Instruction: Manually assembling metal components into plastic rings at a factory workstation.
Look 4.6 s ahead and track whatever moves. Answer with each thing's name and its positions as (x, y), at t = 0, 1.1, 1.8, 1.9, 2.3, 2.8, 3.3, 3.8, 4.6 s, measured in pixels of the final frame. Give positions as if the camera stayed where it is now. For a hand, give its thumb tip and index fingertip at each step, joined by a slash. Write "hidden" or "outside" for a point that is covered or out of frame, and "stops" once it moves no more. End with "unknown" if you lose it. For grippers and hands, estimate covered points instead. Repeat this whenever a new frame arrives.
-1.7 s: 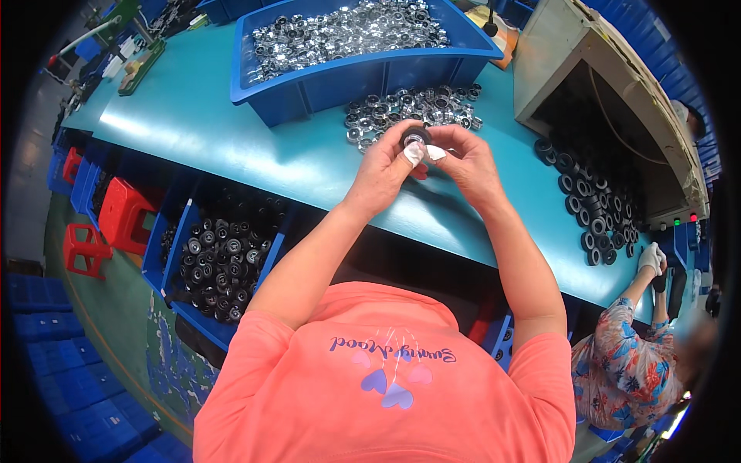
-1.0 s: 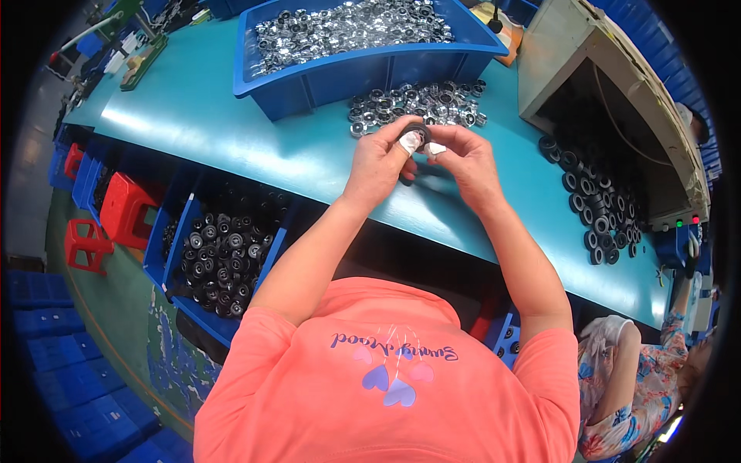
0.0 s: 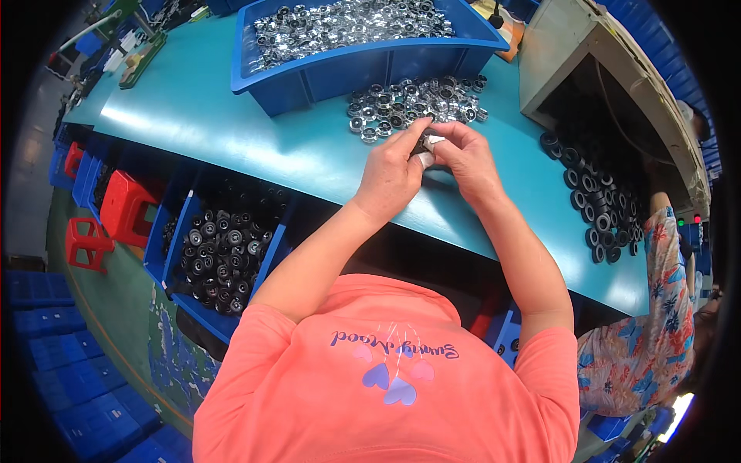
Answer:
black ring with metal hub: (424, 144) (419, 136) (320, 165) (255, 198) hidden hidden hidden hidden hidden
black plastic ring: hidden hidden hidden hidden hidden (467, 135) (442, 127) (440, 132) (427, 122)
shiny metal hub: hidden hidden hidden hidden hidden hidden (474, 115) (498, 115) (455, 121)
left hand: (425, 154)/(428, 121) (436, 156)/(424, 126) (348, 168)/(322, 139) (276, 196)/(255, 170) (231, 207)/(214, 182) (451, 123)/(465, 113) (424, 113)/(450, 108) (417, 114)/(442, 113) (401, 105)/(429, 117)
right hand: (432, 145)/(427, 131) (439, 139)/(427, 128) (489, 155)/(487, 160) (528, 152)/(528, 149) (549, 114)/(559, 97) (473, 148)/(481, 112) (478, 124)/(473, 101) (484, 121)/(487, 100) (458, 135)/(458, 110)

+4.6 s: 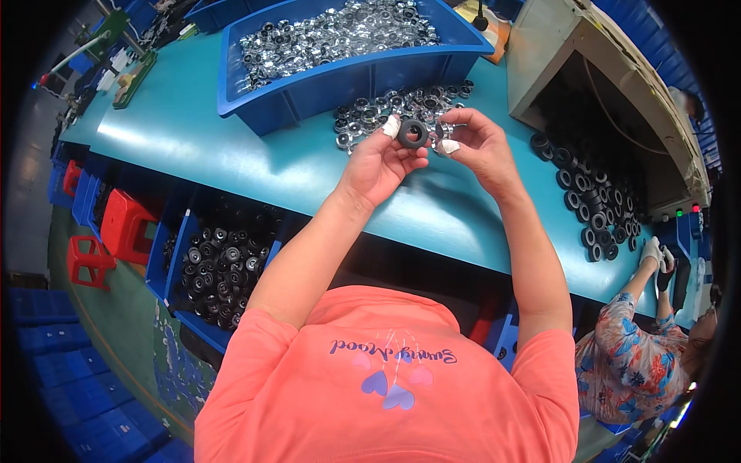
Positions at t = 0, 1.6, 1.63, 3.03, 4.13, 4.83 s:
black plastic ring: (412, 134) (421, 138) (422, 138) hidden (431, 143) (416, 143)
shiny metal hub: (440, 132) hidden hidden hidden hidden (416, 143)
left hand: (386, 119)/(414, 129) (417, 144)/(423, 129) (416, 144)/(421, 128) (423, 154)/(427, 124) (432, 157)/(434, 126) (429, 167)/(413, 135)
right hand: (444, 146)/(443, 120) (425, 155)/(423, 139) (424, 155)/(422, 139) (421, 149)/(420, 144) (436, 146)/(430, 133) (458, 140)/(449, 124)

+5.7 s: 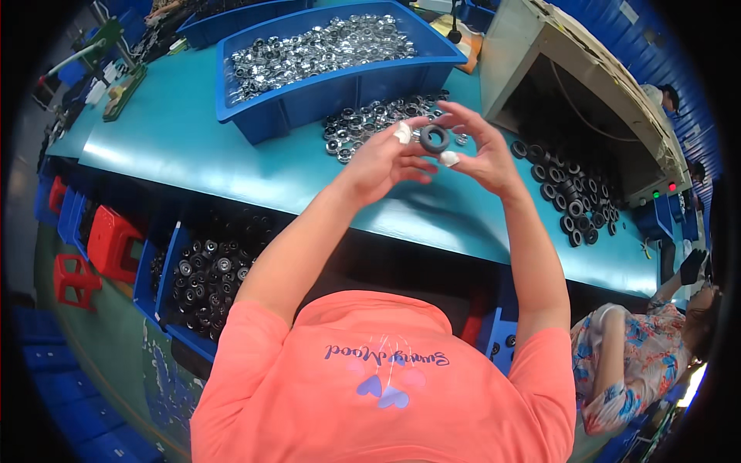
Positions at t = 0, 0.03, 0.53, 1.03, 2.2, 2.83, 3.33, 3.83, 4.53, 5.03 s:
shiny metal hub: (461, 139) (461, 139) (460, 142) (446, 145) (442, 145) (447, 136) (436, 145) (456, 131) (451, 132) (448, 139)
left hand: (407, 129)/(428, 127) (412, 123)/(437, 125) (433, 152)/(427, 122) (435, 155)/(429, 127) (412, 133)/(430, 131) (405, 131)/(435, 139) (410, 129)/(436, 137) (410, 130)/(434, 134) (401, 128)/(431, 130) (402, 126)/(430, 132)
right hand: (445, 161)/(442, 107) (440, 163)/(437, 109) (460, 153)/(457, 134) (443, 156)/(446, 135) (442, 154)/(442, 133) (447, 149)/(451, 136) (435, 161)/(440, 151) (451, 142)/(454, 120) (454, 140)/(449, 125) (446, 150)/(446, 130)

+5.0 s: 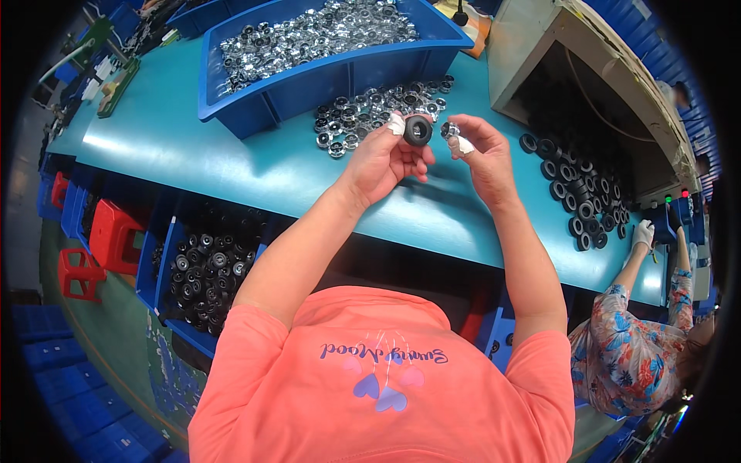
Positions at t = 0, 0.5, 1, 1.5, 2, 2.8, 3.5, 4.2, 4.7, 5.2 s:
black plastic ring: (418, 131) (418, 131) (412, 128) (420, 134) (424, 136) (417, 142) (415, 138) (427, 144) (426, 140) (396, 140)
shiny metal hub: (449, 131) (447, 132) (463, 120) (437, 139) (431, 144) (418, 145) (416, 141) (430, 144) (427, 140) (398, 141)
left hand: (397, 116)/(429, 123) (398, 117)/(429, 120) (390, 115)/(424, 116) (405, 122)/(429, 120) (420, 131)/(431, 121) (418, 142)/(427, 130) (417, 135)/(425, 125) (431, 163)/(436, 122) (433, 161)/(435, 126) (406, 164)/(393, 128)
right hand: (447, 144)/(448, 121) (446, 145)/(447, 122) (464, 130)/(462, 111) (437, 150)/(439, 127) (435, 153)/(438, 133) (432, 156)/(426, 136) (428, 156)/(423, 135) (438, 148)/(428, 134) (445, 142)/(432, 131) (447, 142)/(442, 133)

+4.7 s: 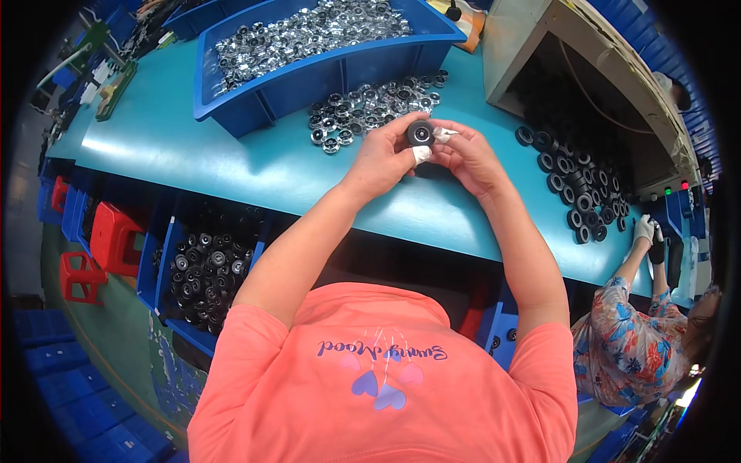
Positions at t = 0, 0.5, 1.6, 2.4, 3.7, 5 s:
black plastic ring: (420, 134) (389, 134) hidden hidden hidden hidden
shiny metal hub: (421, 134) (391, 134) hidden hidden hidden hidden
black plastic ring: (524, 135) (524, 135) (516, 130) (434, 110) (428, 105) (422, 109)
shiny metal hub: hidden hidden hidden hidden (453, 104) (425, 114)
left hand: (427, 155)/(429, 119) (399, 158)/(386, 122) (414, 163)/(425, 146) (438, 137)/(438, 105) (434, 131)/(434, 98) (436, 129)/(425, 103)
right hand: (439, 136)/(426, 125) (442, 136)/(436, 127) (506, 139)/(503, 124) (447, 118)/(437, 120) (451, 115)/(451, 99) (431, 128)/(421, 108)

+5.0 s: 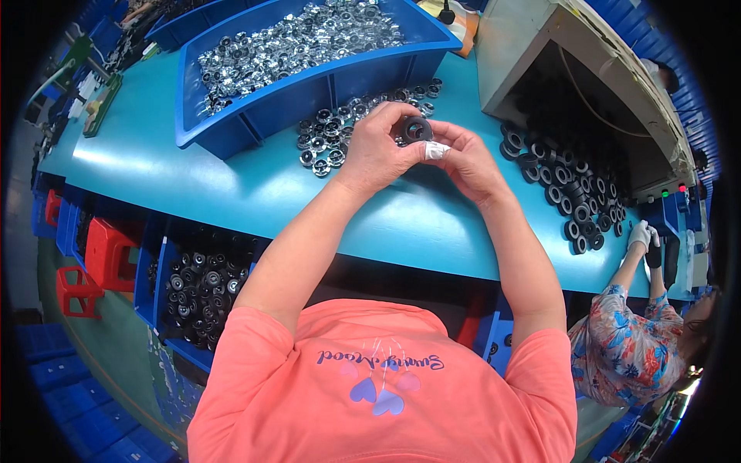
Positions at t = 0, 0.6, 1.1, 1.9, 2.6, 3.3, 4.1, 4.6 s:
black plastic ring: (417, 131) (418, 121) (419, 119) (417, 124) (429, 115) (435, 113) (427, 127) (424, 126)
shiny metal hub: (419, 132) (431, 124) (433, 129) (417, 127) (431, 117) (430, 121) stops
left hand: (432, 148)/(419, 120) (420, 127)/(427, 107) (423, 131)/(425, 107) (421, 125)/(427, 116) (424, 124)/(435, 127) (425, 127)/(438, 121) (429, 146)/(435, 111) (428, 147)/(433, 113)
right hand: (426, 148)/(415, 124) (432, 138)/(436, 115) (431, 141)/(437, 120) (435, 144)/(431, 118) (456, 130)/(450, 111) (461, 122)/(455, 105) (440, 130)/(432, 118) (442, 129)/(430, 118)

